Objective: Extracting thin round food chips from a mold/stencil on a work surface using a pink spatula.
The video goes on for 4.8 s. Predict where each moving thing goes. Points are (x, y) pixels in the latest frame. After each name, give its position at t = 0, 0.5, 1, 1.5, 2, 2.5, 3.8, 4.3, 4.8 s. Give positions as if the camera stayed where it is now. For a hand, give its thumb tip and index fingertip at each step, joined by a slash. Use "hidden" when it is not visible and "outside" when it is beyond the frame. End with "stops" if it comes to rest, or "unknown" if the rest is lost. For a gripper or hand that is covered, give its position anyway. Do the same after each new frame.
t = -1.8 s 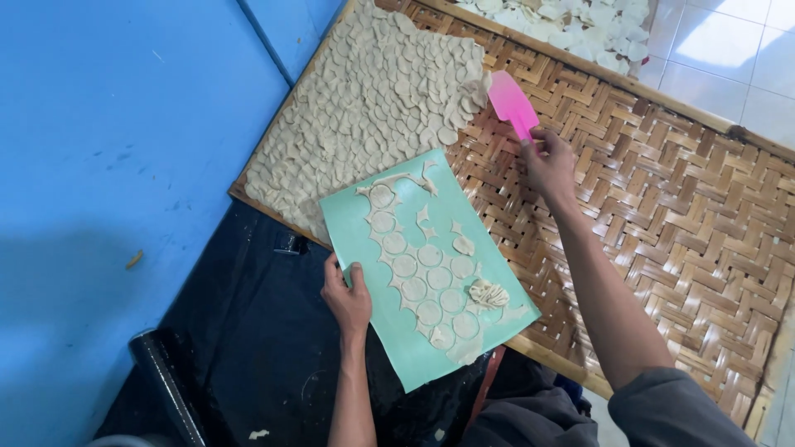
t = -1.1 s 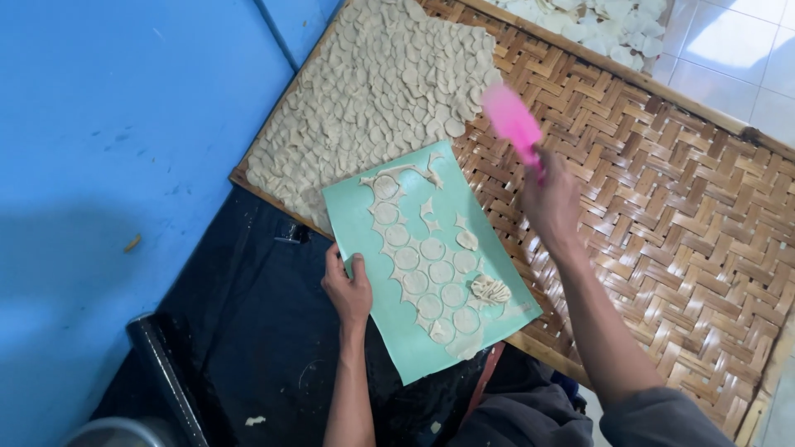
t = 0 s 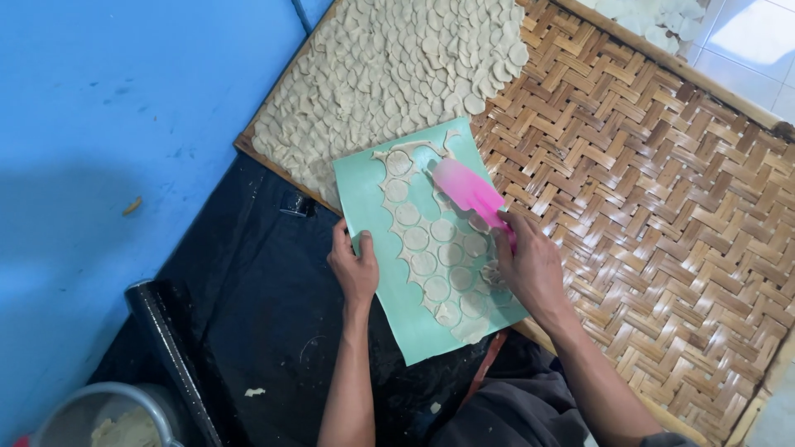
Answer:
pink spatula: (473, 195) (456, 210) (446, 218) (460, 204) (549, 84) (554, 58) (446, 191) (456, 185) (443, 179)
thin round dough chip: (406, 214) (407, 214) (405, 215) (426, 195) (520, 56) (519, 38) hidden hidden hidden
right hand: (497, 232)/(502, 217) (489, 237)/(489, 223) (484, 242)/(481, 227) (494, 236)/(486, 232) (556, 122)/(561, 114) (562, 93)/(570, 84) (480, 223)/(477, 208) (481, 223)/(488, 207) (469, 214)/(472, 201)

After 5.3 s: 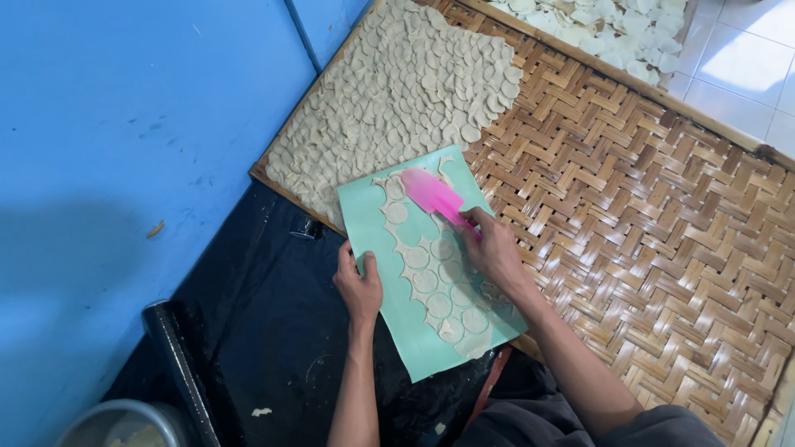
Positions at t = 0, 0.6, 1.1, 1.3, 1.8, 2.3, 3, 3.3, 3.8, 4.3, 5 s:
pink spatula: (437, 199) (434, 198) (439, 198) (436, 198) (429, 208) (445, 222) (397, 175) (368, 175) (433, 154) (445, 111) (464, 97)
thin round dough chip: (395, 187) (396, 186) (397, 188) (397, 187) (398, 187) (403, 185) (393, 194) (400, 188) (412, 179) (423, 162) (436, 167)
long ragged dough scrap: (421, 169) (423, 168) (425, 168) (426, 170) (426, 168) (426, 169) (427, 168) (424, 169) (409, 179) (419, 179) (429, 194)
right hand: (460, 227)/(465, 217) (460, 229)/(462, 218) (463, 227)/(467, 219) (455, 227)/(462, 219) (456, 231)/(456, 240) (469, 233)/(456, 244) (417, 217)/(427, 203) (400, 208)/(403, 191) (423, 181)/(425, 177) (434, 156)/(435, 153) (449, 165)/(447, 164)

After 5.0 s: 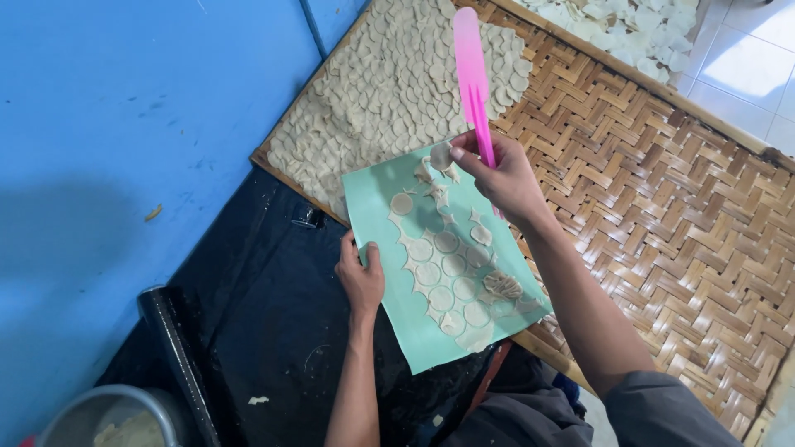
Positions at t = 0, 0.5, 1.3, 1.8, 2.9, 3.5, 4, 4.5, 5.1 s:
pink spatula: (473, 84) (489, 105) (492, 10) (493, 7) (454, 203) (460, 196) (481, 196) (484, 204) (460, 207)
thin round dough chip: (441, 156) (486, 143) hidden hidden hidden hidden hidden hidden hidden
long ragged dough scrap: (432, 185) (433, 177) (432, 174) (432, 176) (433, 166) (432, 167) (436, 181) (446, 175) (447, 173)
right hand: (455, 155)/(453, 154) (506, 145)/(508, 141) (519, 36)/(523, 19) (520, 39)/(521, 31) (479, 230)/(486, 217) (486, 223)/(492, 215) (503, 228)/(514, 219) (510, 232)/(517, 225) (492, 232)/(496, 223)

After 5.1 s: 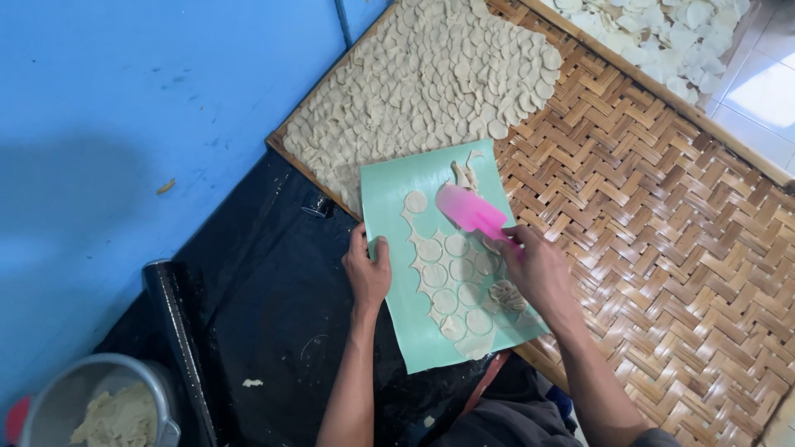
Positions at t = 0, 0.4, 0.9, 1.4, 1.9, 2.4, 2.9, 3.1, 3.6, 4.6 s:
pink spatula: (473, 214) (456, 211) (451, 203) (567, 81) (575, 49) (561, 105) (519, 211) (517, 211) (488, 228) (487, 213)
mint green plastic sheet: (448, 256) (449, 257) (448, 254) (452, 255) (451, 253) (450, 251) (453, 240) (430, 226) (428, 225) (437, 229)
thin round dough chip: (415, 201) (414, 202) (421, 178) (546, 52) (547, 33) (545, 35) hidden hidden hidden hidden
thin round dough chip: (456, 245) (456, 244) (454, 243) (457, 242) (455, 241) (454, 241) (460, 234) (441, 220) (439, 219) (453, 194)
thin round dough chip: (461, 269) (461, 269) (461, 267) (463, 266) (461, 265) (461, 265) (463, 259) (445, 245) stops
long ragged dough scrap: (463, 178) (466, 180) (466, 178) (466, 182) (465, 180) (464, 179) (478, 166) (461, 156) stops
small pointed dough scrap: hidden hidden hidden (411, 215) (411, 213) (409, 212) (419, 200) (398, 186) (396, 185) (402, 189)
left hand: (382, 238)/(375, 224) (381, 237)/(376, 223) (381, 237)/(374, 223) (382, 236)/(373, 221) (381, 235)/(372, 219) (381, 235)/(370, 220) (390, 233)/(372, 202) (362, 222)/(367, 213) (361, 223)/(362, 213) (367, 226)/(368, 215)
right hand: (504, 241)/(508, 232) (482, 236)/(486, 229) (478, 231)/(473, 239) (573, 116)/(576, 117) (585, 77)/(594, 71) (576, 145)/(582, 135) (543, 248)/(547, 236) (542, 252)/(546, 236) (512, 261)/(515, 248) (517, 253)/(510, 252)

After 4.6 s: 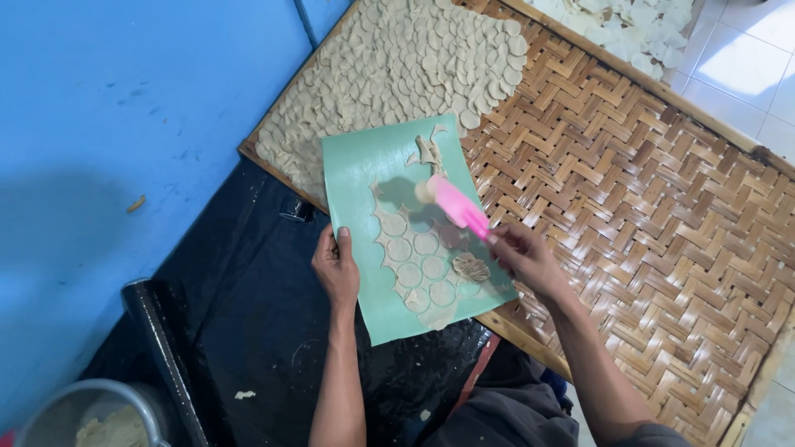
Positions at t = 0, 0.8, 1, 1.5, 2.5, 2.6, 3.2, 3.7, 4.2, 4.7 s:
pink spatula: (461, 207) (544, 50) (547, 43) (530, 123) (466, 227) (465, 226) (454, 227) (468, 201) (550, 73) (554, 52)
mint green plastic sheet: (414, 227) (415, 230) (414, 229) (414, 224) (394, 204) (394, 203) (396, 204) (401, 203) stops
thin round dough chip: (426, 191) (521, 30) (517, 25) hidden hidden hidden hidden hidden hidden hidden
thin round dough chip: (425, 243) (425, 241) (423, 240) (425, 235) (415, 221) (416, 220) (413, 221) (429, 187) (527, 49) (522, 31)
long ragged dough scrap: (429, 153) (428, 158) (428, 156) (431, 152) (417, 134) stops
small pointed dough scrap: (375, 190) (374, 191) (373, 190) (377, 182) (363, 168) stops
right hand: (492, 244)/(486, 244) (551, 76)/(558, 76) (556, 73)/(565, 64) (546, 160)/(549, 147) (489, 255)/(494, 243) (489, 255)/(493, 243) (482, 254)/(484, 243) (498, 232)/(494, 231) (555, 107)/(560, 106) (560, 85)/(569, 77)

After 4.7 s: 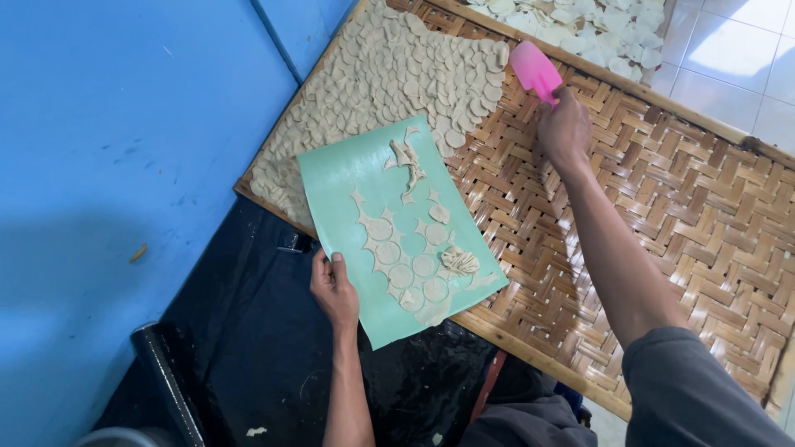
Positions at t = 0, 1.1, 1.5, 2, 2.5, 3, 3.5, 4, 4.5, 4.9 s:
pink spatula: (537, 72) (418, 226) (411, 226) (405, 218) (436, 218) (431, 246) (455, 216) (427, 233) (462, 212) (463, 205)
small pointed dough scrap: (358, 197) (359, 197) (360, 195) (361, 199) (381, 181) stops
right hand: (546, 103)/(554, 94) (446, 257)/(445, 239) (443, 252)/(438, 238) (443, 239)/(436, 225) (466, 249)/(467, 234) (465, 269)/(465, 260) (483, 253)/(487, 242) (460, 259)/(461, 250) (486, 244)/(493, 235) (483, 243)/(490, 234)

